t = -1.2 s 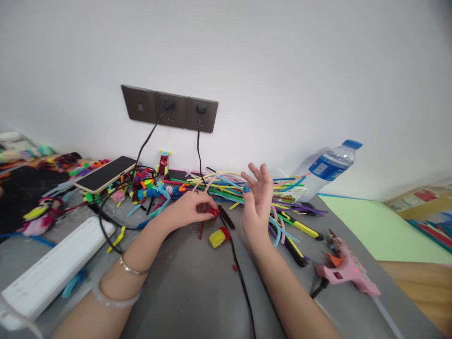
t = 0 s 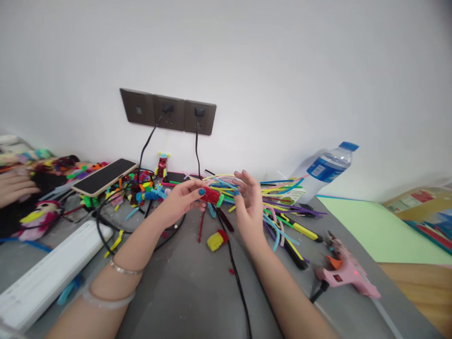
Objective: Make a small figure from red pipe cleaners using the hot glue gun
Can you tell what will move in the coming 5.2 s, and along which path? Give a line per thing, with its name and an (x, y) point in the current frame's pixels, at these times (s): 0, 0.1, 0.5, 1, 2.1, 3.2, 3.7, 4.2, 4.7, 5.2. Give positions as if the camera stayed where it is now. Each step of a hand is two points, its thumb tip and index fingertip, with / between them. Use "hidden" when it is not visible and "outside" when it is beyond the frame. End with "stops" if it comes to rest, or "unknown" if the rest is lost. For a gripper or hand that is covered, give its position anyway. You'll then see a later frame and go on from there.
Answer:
red and green pipe cleaner coil: (213, 197) (214, 197) (207, 215) (207, 213) (201, 184) (212, 192) (214, 190) (209, 183) (206, 185) (219, 197)
yellow and red pipe cleaner coil: (217, 240) (217, 240) (217, 240) (217, 240) (217, 240) (248, 193) (245, 202) (232, 209) (239, 201) (242, 197)
left hand: (206, 191)/(207, 189) (209, 194)/(211, 190) (209, 218)/(223, 216) (211, 216)/(220, 217) (199, 177)/(198, 176) (211, 199)/(200, 191) (213, 196)/(202, 193) (207, 189)/(197, 188) (209, 191)/(201, 185) (218, 202)/(211, 196)
right hand: (236, 192)/(241, 173) (237, 192)/(242, 172) (239, 192)/(243, 172) (240, 192)/(245, 172) (229, 191)/(224, 193) (244, 182)/(245, 188) (239, 186)/(241, 199) (226, 196)/(217, 185) (229, 195)/(231, 193) (234, 187)/(239, 194)

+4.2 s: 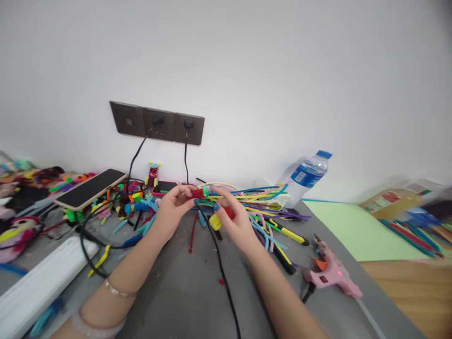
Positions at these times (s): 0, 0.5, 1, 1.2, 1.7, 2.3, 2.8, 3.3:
red and green pipe cleaner coil: (199, 193) (197, 195) (209, 206) (209, 209) (208, 205) (204, 203) (190, 190) (189, 196)
yellow and red pipe cleaner coil: (220, 218) (227, 210) (230, 206) (230, 207) (226, 205) (218, 216) (206, 237) (204, 241)
left hand: (198, 199)/(188, 198) (199, 200)/(191, 195) (209, 211)/(201, 206) (211, 214)/(203, 208) (209, 211)/(201, 204) (207, 207)/(203, 199) (194, 196)/(184, 191) (191, 191)/(185, 196)
right hand: (215, 205)/(206, 194) (219, 203)/(220, 202) (223, 196)/(228, 203) (224, 195)/(226, 204) (225, 193)/(226, 203) (214, 207)/(209, 205) (198, 232)/(199, 242) (197, 248)/(193, 245)

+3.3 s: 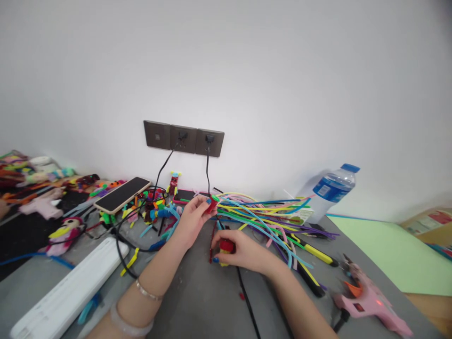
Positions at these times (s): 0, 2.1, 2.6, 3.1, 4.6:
red and green pipe cleaner coil: (211, 205) (219, 206) (220, 205) (216, 202) (223, 209)
pink hot glue gun: (370, 299) hidden (398, 274) hidden (274, 240)
left hand: (214, 200)/(207, 205) (224, 213)/(222, 203) (223, 214)/(221, 203) (217, 207)/(218, 197) (221, 212)/(223, 203)

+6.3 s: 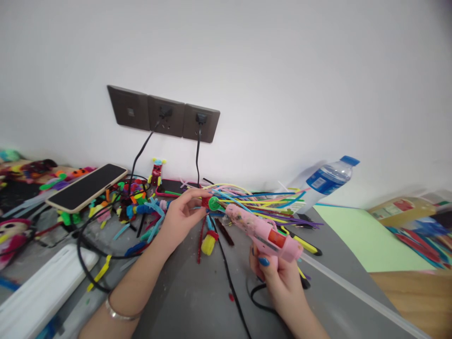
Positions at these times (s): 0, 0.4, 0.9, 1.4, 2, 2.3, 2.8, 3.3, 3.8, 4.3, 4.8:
pink hot glue gun: (269, 234) (264, 241) (270, 235) (271, 235) (269, 234) (270, 233) (272, 236) (307, 229) (445, 249) (373, 294) (364, 299)
left hand: (208, 209)/(211, 197) (207, 208)/(208, 195) (208, 207)/(208, 195) (209, 207)/(207, 195) (207, 206)/(206, 194) (206, 205)/(206, 194) (210, 207)/(209, 195) (213, 209)/(212, 196) (217, 213)/(215, 201) (215, 210)/(211, 199) (213, 209)/(210, 197)
right hand: (259, 251)/(255, 266) (255, 258)/(250, 268) (260, 252)/(255, 266) (265, 255)/(257, 272) (262, 253)/(256, 265) (266, 252)/(260, 269) (268, 255)/(260, 272) (317, 252)/(284, 279) (402, 250)/(422, 282) (362, 288)/(354, 286) (363, 318)/(377, 336)

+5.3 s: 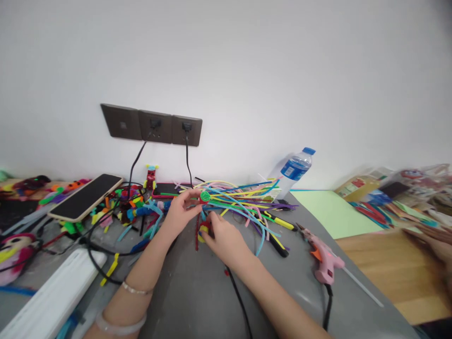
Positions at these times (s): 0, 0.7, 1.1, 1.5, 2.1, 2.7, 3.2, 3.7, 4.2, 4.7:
red and green pipe cleaner coil: (203, 198) (209, 199) (205, 196) (206, 195) (217, 203) (225, 210) (218, 206) (217, 206) (212, 204) (211, 203)
yellow and red pipe cleaner coil: (204, 232) (207, 233) (222, 195) (225, 185) (227, 185) (229, 180) (233, 184) (232, 186) (226, 189) (223, 191)
left hand: (204, 207)/(202, 196) (210, 207)/(206, 196) (208, 202)/(203, 193) (209, 202)/(206, 193) (217, 211)/(214, 203) (222, 217)/(224, 209) (218, 214)/(217, 206) (218, 213)/(213, 206) (216, 209)/(209, 204) (214, 209)/(208, 204)
right hand: (204, 232)/(206, 226) (210, 238)/(201, 230) (218, 188)/(214, 188) (225, 187)/(224, 179) (229, 184)/(231, 180) (233, 183)/(232, 173) (237, 185)/(233, 173) (235, 186)/(233, 174) (231, 189)/(229, 180) (228, 191)/(226, 183)

